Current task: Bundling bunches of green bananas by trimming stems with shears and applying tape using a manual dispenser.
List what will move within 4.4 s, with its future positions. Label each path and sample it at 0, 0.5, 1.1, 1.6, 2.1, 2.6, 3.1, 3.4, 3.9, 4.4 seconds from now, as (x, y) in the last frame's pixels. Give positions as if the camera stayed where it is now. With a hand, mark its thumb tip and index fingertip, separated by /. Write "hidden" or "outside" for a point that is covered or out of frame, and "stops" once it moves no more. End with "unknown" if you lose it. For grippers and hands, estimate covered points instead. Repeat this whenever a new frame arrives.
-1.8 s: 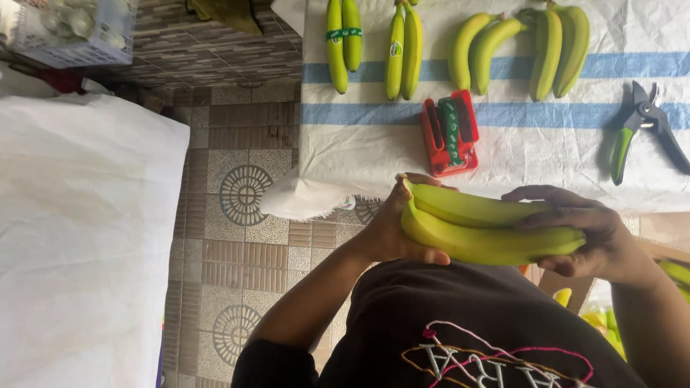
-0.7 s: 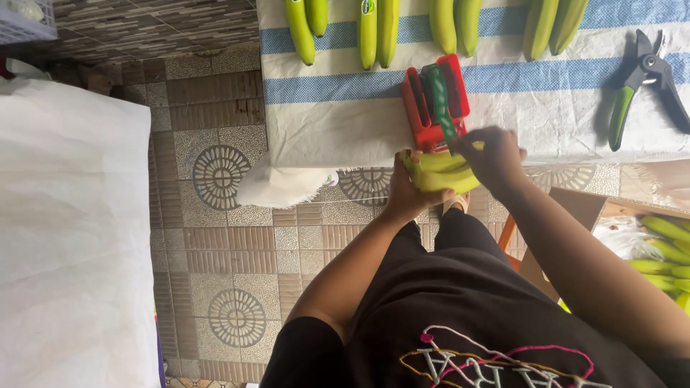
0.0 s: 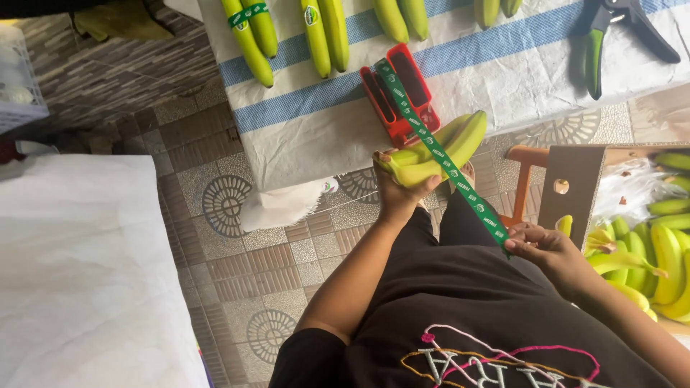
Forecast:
large green banana bunch: (440, 157) (447, 158) (442, 154) (434, 165) (441, 188) (435, 199) (434, 195) (426, 198) (443, 207) (442, 236)
left hand: (436, 178)/(397, 157) (445, 167)/(410, 154) (442, 161)/(406, 149) (438, 169)/(411, 166) (444, 199)/(414, 184) (445, 201)/(419, 186) (438, 202)/(407, 182) (435, 208)/(395, 190) (458, 226)/(424, 187) (422, 235)/(451, 197)
right hand: (508, 244)/(510, 257) (437, 175)/(439, 175) (427, 151)/(421, 147) (423, 136)/(405, 138) (478, 121)/(429, 136) (422, 136)/(427, 139) (417, 134)/(426, 127) (426, 139)/(431, 133) (439, 150)/(445, 149) (438, 175)/(431, 181)

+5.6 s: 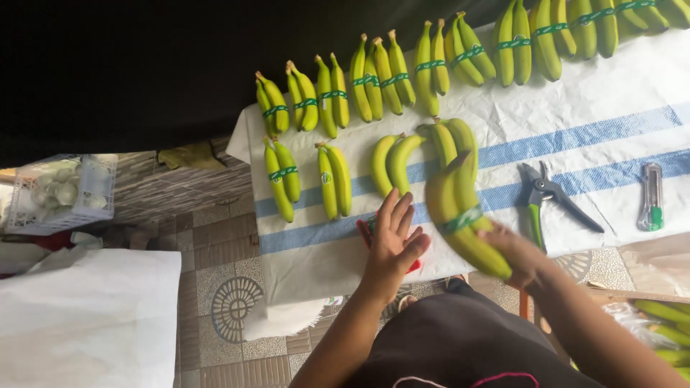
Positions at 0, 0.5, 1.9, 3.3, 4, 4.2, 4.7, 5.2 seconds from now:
large green banana bunch: (459, 218) (541, 112) stops
small green banana pair: (392, 163) (392, 163) (387, 156) (389, 247) (386, 301) (369, 296) (407, 311) (421, 305)
left hand: (429, 238)/(396, 191) (363, 223)/(350, 215) (408, 162)/(364, 155) (371, 260)/(367, 224) (378, 320)/(364, 258) (361, 316)/(343, 259) (387, 348)/(373, 290) (407, 336)/(381, 295)
right hand: (476, 231)/(465, 225) (540, 124)/(544, 119) (406, 138)/(406, 158) (391, 283)/(368, 244) (386, 314)/(370, 280) (391, 302)/(374, 277) (424, 311)/(397, 303) (429, 266)/(424, 278)

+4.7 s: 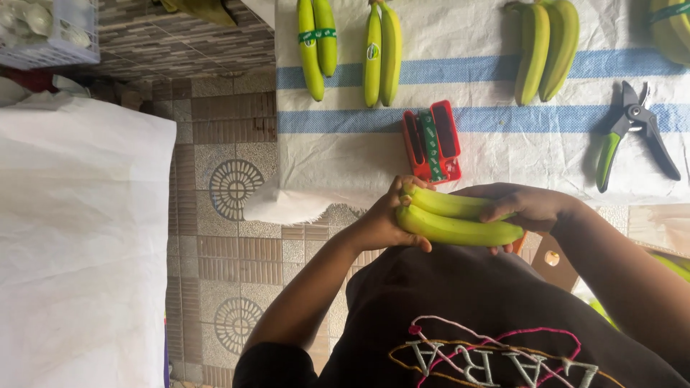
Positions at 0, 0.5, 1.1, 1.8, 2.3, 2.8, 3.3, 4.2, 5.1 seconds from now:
small green banana pair: (457, 218) (460, 216) (442, 207) (458, 204) (452, 215) (464, 220) (457, 224) (446, 224) (453, 236)
left hand: (428, 250)/(422, 189) (443, 242)/(422, 197) (444, 226)/(420, 189) (451, 221)/(423, 189) (452, 229)/(419, 201) (455, 232)/(428, 207) (453, 232)/(429, 217) (444, 233)/(420, 212) (452, 261)/(433, 218)
right hand: (482, 220)/(442, 208) (479, 177)/(463, 190) (438, 160)/(449, 157) (492, 291)/(497, 299) (439, 203)/(438, 210) (457, 201)/(449, 215) (472, 191)/(454, 211) (436, 184)/(443, 182) (461, 206)/(463, 202)

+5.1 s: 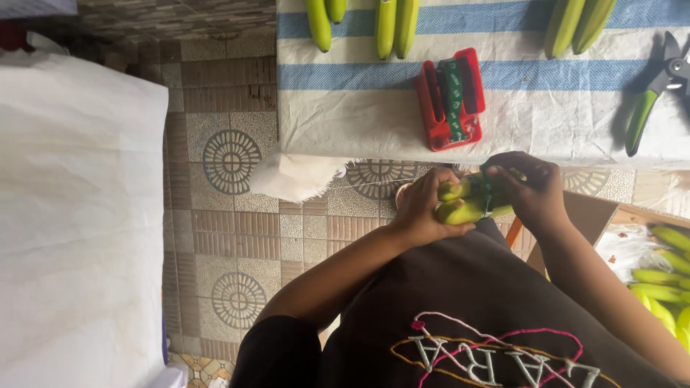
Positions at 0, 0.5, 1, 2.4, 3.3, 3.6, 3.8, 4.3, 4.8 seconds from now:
small green banana pair: (477, 200) (472, 219) (530, 98) outside stops
green banana pair with separate stems: (578, 24) (578, 24) (578, 24) outside (443, 66) (415, 83) (412, 97) (485, 129) (488, 172)
left hand: (471, 230)/(452, 182) (450, 236)/(484, 204) (477, 137)/(483, 22) (398, 104)/(380, 93) (454, 9)/(423, 17) (427, 22)/(397, 36) (417, 43)/(395, 57) (468, 103)/(454, 40) (469, 174)/(474, 84)
right hand: (484, 169)/(487, 165) (479, 183)/(460, 181) (531, 91)/(514, 90) outside (459, 65)/(448, 44) (392, 142)/(409, 78) (396, 150)/(413, 91) (456, 187)/(455, 114) (484, 230)/(465, 180)

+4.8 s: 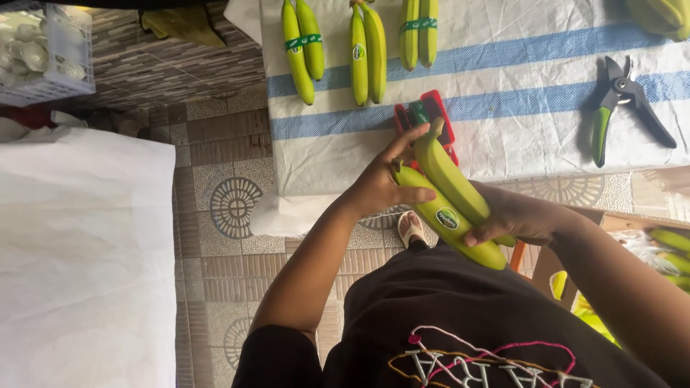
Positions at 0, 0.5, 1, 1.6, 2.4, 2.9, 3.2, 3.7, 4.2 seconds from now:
green banana pair with separate stems: (448, 200) (435, 218) (439, 222) (447, 234) (443, 217) (440, 200) (449, 191) (457, 193) (447, 196)
left hand: (434, 203)/(428, 127) (406, 237)/(405, 151) (410, 231)/(414, 156) (414, 262)/(411, 166) (431, 242)/(404, 202) (443, 219)/(411, 181) (445, 212)/(412, 181) (447, 208)/(417, 183) (439, 210)/(417, 191)
right hand: (453, 252)/(436, 208) (465, 260)/(424, 220) (468, 266)/(426, 222) (484, 271)/(433, 234) (460, 150)/(463, 145) (444, 157)/(452, 157) (497, 255)/(496, 269) (492, 269)/(492, 280) (455, 197)/(453, 197)

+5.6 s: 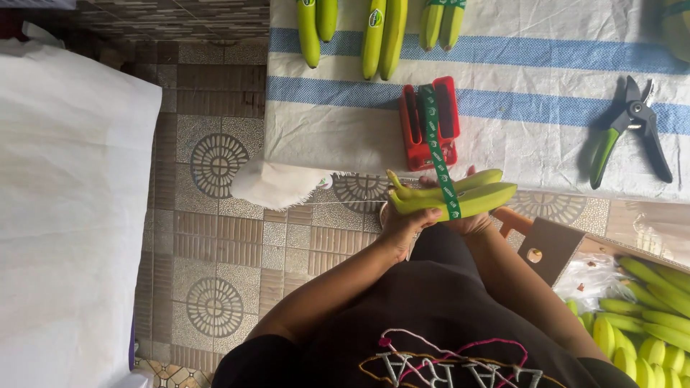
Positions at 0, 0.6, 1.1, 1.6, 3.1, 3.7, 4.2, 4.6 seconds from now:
green banana pair with separate stems: (451, 198) (450, 226) (441, 225) (452, 233) (532, 47) (509, 10) stops
green banana pair with sticker: (384, 32) (384, 32) (384, 32) (384, 32) (384, 32) (386, 11) (418, 36) (450, 199)
left hand: (443, 208)/(420, 193) (439, 234)/(408, 207) (436, 234)/(405, 209) (442, 261)/(414, 208) (394, 59)/(365, 40) (400, 54)/(363, 38) (420, 91)/(391, 57) (417, 225)/(416, 165)
right hand: (468, 168)/(430, 179) (486, 157)/(479, 169) (434, 168)/(439, 170) (456, 181)/(457, 189) (543, 62)/(519, 68) (524, 28)/(562, 5) (429, 60)/(443, 10) (475, 204)/(432, 174)

